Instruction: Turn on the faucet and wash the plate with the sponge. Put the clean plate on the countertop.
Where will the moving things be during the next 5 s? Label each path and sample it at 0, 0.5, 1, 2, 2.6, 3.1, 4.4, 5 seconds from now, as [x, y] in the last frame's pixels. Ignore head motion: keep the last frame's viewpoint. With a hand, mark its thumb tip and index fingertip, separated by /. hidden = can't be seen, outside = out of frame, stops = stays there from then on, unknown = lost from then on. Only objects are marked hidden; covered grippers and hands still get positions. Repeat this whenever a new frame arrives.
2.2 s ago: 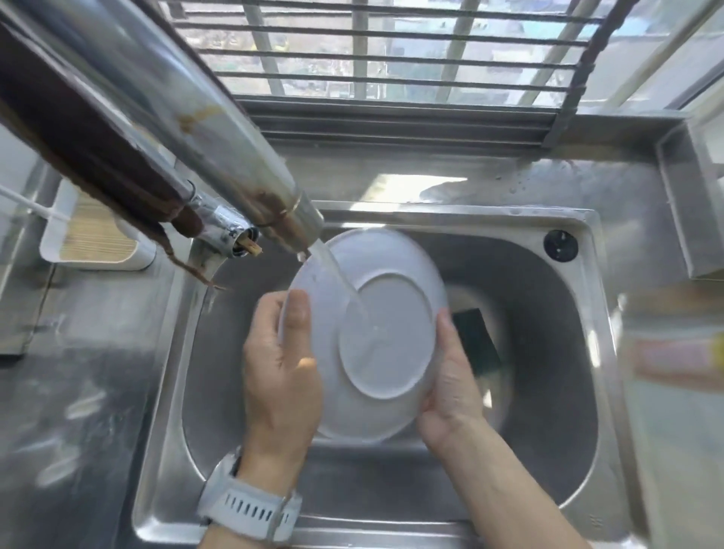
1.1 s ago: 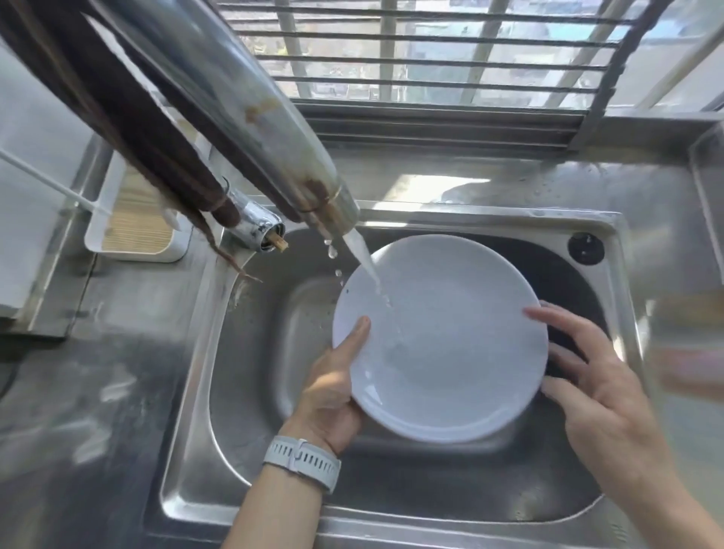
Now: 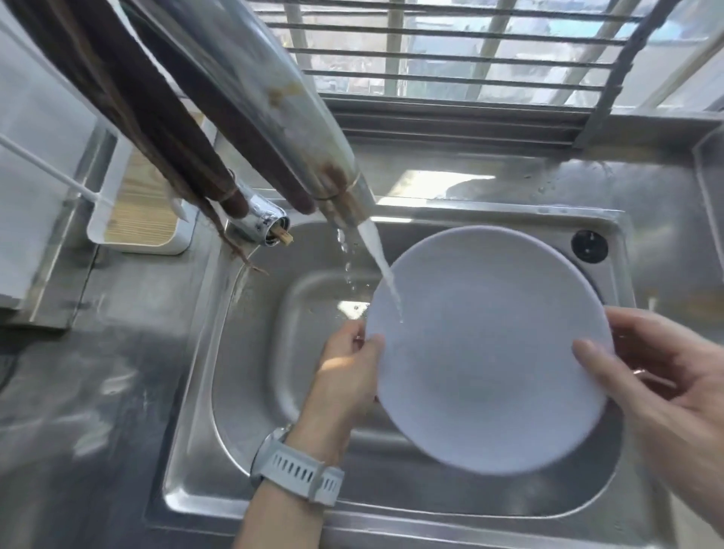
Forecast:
white round plate: [489, 349] [363, 357] [452, 365] [457, 411] [468, 468] outside outside outside
left hand: [375, 339]/[389, 341] [277, 326]/[283, 319] [332, 348]/[333, 339] [259, 469]/[232, 498] [286, 480]/[264, 506] outside unknown
right hand: [572, 336]/[571, 305] [462, 339]/[457, 326] [566, 359]/[577, 367] outside outside outside unknown

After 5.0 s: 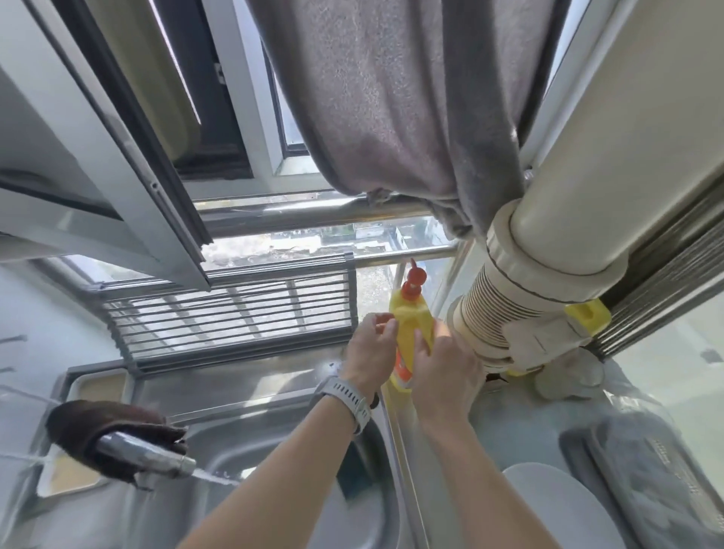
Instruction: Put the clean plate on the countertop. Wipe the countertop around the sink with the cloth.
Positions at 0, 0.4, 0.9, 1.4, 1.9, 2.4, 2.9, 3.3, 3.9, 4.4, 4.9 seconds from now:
green sponge: [354, 473] [354, 473] [343, 461] [327, 458] [332, 356] [349, 360] stops
dark brown cloth: [96, 432] [96, 432] [96, 432] [96, 432] [96, 432] [96, 432] [84, 450] [75, 533] [212, 529] [234, 493] [250, 485]
left hand: [395, 321]/[396, 321] [395, 344]/[398, 336] [300, 505]/[308, 502] [273, 521]/[280, 519] [257, 521]/[261, 507] [146, 505]/[178, 516] [58, 463]/[105, 455] outside [216, 482]/[241, 481] [232, 522]/[209, 481] [237, 463]/[258, 459]
right hand: [420, 336]/[429, 343] [417, 330]/[443, 316] [333, 476]/[351, 449] [322, 492]/[330, 454] [344, 372]/[329, 355] [239, 375]/[246, 369] [106, 404]/[109, 418] [134, 460]/[154, 429] [220, 535]/[208, 514] [229, 475]/[235, 459] [247, 443]/[249, 438]

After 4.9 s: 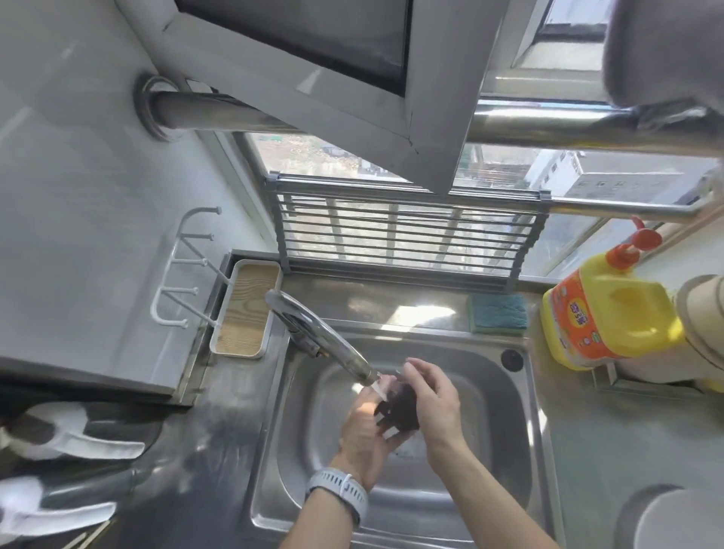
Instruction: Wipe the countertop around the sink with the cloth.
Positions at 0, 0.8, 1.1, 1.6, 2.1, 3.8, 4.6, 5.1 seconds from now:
dark brown cloth: [399, 408] [385, 407] [380, 407] [425, 431] [504, 459] hidden hidden hidden
left hand: [391, 383]/[405, 385] [386, 390]/[395, 396] [369, 401]/[385, 409] [404, 410]/[418, 423] [486, 433]/[470, 430] unknown
right hand: [402, 368]/[402, 363] [376, 380]/[373, 391] [380, 398]/[376, 407] [427, 396]/[417, 407] [515, 456]/[525, 441] unknown

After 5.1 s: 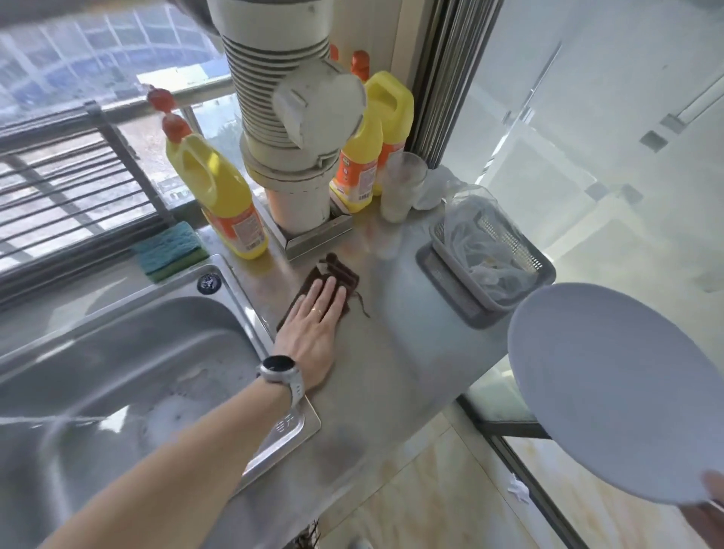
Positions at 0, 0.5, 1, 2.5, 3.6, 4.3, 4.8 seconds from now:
white round plate: hidden hidden [391, 282] [367, 270] stops
dark brown cloth: hidden hidden [370, 382] [319, 438] outside outside outside

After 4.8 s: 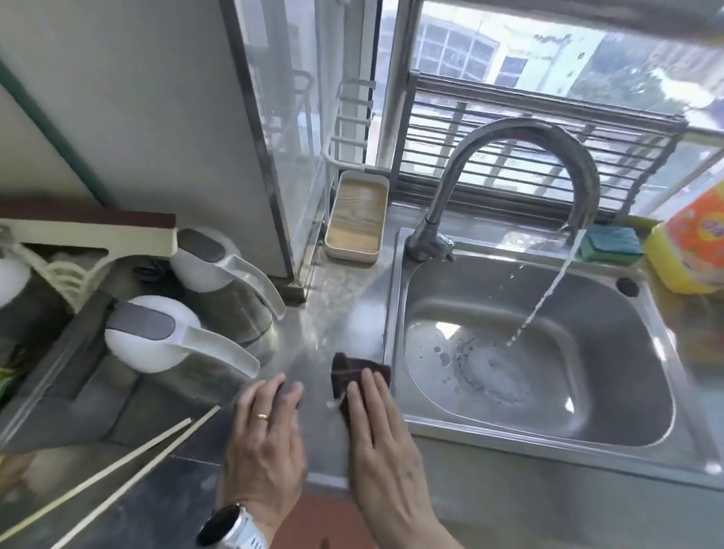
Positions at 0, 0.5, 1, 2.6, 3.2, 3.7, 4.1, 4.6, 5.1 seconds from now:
dark brown cloth: [358, 377] [417, 363] [604, 427] [522, 231] [519, 233] [504, 225] [517, 323] [402, 320] hidden
left hand: [285, 415]/[291, 390] [285, 410]/[289, 393] [398, 325]/[394, 306] [396, 325]/[393, 301] [416, 330]/[400, 300] [418, 327]/[399, 305] [406, 324]/[400, 301] [389, 317]/[396, 296] [412, 314]/[408, 298]
right hand: [367, 440]/[354, 390] [418, 390]/[421, 366] [633, 442]/[616, 424] [505, 252]/[498, 233] [514, 249]/[505, 233] [507, 241]/[489, 223] [523, 310]/[510, 307] [405, 317]/[406, 310] [434, 391]/[431, 408]

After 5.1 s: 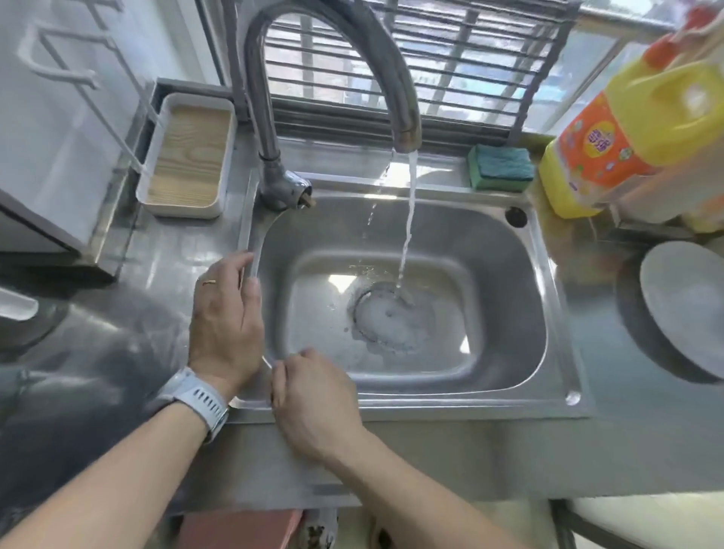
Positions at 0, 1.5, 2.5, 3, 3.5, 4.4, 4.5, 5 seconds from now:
dark brown cloth: hidden [494, 296] [476, 251] [365, 381] [303, 284] [379, 356] [409, 348] [337, 260]
left hand: [249, 280]/[251, 259] [364, 361]/[329, 378] [358, 358]/[331, 370] [344, 347]/[331, 365] [253, 308]/[253, 304] [302, 334]/[288, 342] stops
right hand: [285, 368]/[288, 385] [527, 322]/[523, 325] [516, 270]/[508, 275] [334, 376]/[330, 382] [276, 311]/[279, 296] [424, 366]/[385, 373] [456, 358]/[419, 365] [375, 299]/[361, 276]

